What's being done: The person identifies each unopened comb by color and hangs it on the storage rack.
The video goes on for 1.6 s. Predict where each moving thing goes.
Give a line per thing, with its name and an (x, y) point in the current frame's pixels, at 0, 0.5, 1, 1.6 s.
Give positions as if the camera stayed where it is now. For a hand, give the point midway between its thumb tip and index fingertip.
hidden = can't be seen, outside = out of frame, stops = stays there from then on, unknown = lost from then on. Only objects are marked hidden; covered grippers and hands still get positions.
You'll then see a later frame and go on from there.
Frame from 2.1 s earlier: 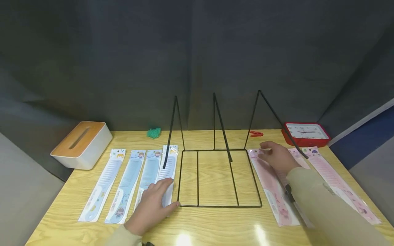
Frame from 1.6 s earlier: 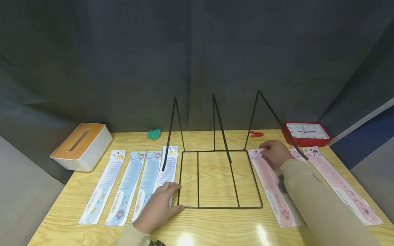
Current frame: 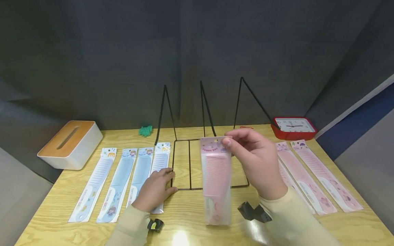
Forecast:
packaged pink fine-tooth comb: (217, 180) (213, 171) (211, 166) (204, 120)
right hand: (229, 139) (227, 132) (224, 127) (216, 91)

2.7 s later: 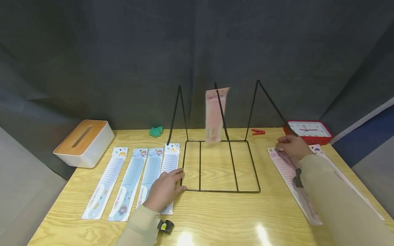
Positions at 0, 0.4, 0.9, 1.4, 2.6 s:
packaged pink wide-tooth comb: (294, 183) (293, 184) (278, 181) (237, 185) (215, 123)
right hand: (279, 143) (282, 148) (268, 139) (247, 145) (227, 94)

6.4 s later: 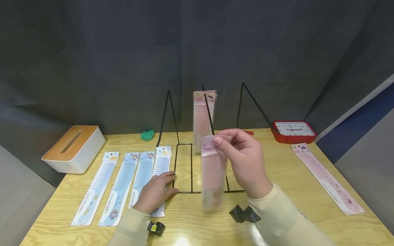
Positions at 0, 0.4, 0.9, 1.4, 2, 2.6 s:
packaged pink fine-tooth comb: (214, 173) (212, 171) (215, 174) (213, 175) (207, 141) (202, 126)
right hand: (221, 138) (220, 137) (219, 140) (221, 136) (215, 108) (225, 108)

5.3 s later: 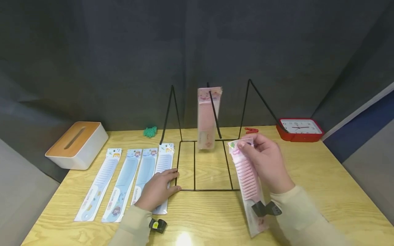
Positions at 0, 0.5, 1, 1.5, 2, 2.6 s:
packaged pink wide-tooth comb: (249, 186) (222, 181) (220, 175) (222, 180) (219, 178) (210, 131)
right hand: (244, 141) (227, 143) (225, 137) (226, 139) (226, 137) (221, 105)

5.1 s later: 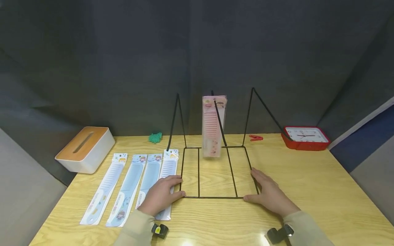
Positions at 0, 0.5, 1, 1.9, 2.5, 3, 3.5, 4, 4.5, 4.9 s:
packaged blue wide-tooth comb: (167, 180) (167, 180) (167, 180) (168, 196) (169, 188) (172, 184) (177, 156) (182, 125) stops
left hand: (190, 183) (175, 158) (172, 149) (170, 151) (162, 155) (166, 145) (174, 119) (177, 99) (164, 129) (165, 148)

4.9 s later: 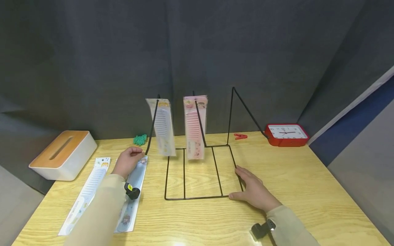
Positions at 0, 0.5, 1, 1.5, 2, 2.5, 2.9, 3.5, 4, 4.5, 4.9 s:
packaged blue fine-tooth comb: (132, 192) (137, 194) (141, 204) (142, 204) (137, 209) (148, 190) (153, 180) (161, 146) (163, 131) (162, 127) (162, 127)
left hand: (150, 150) (155, 157) (153, 163) (151, 161) (145, 164) (148, 153) (152, 146) (160, 114) (160, 104) (144, 137) (136, 155)

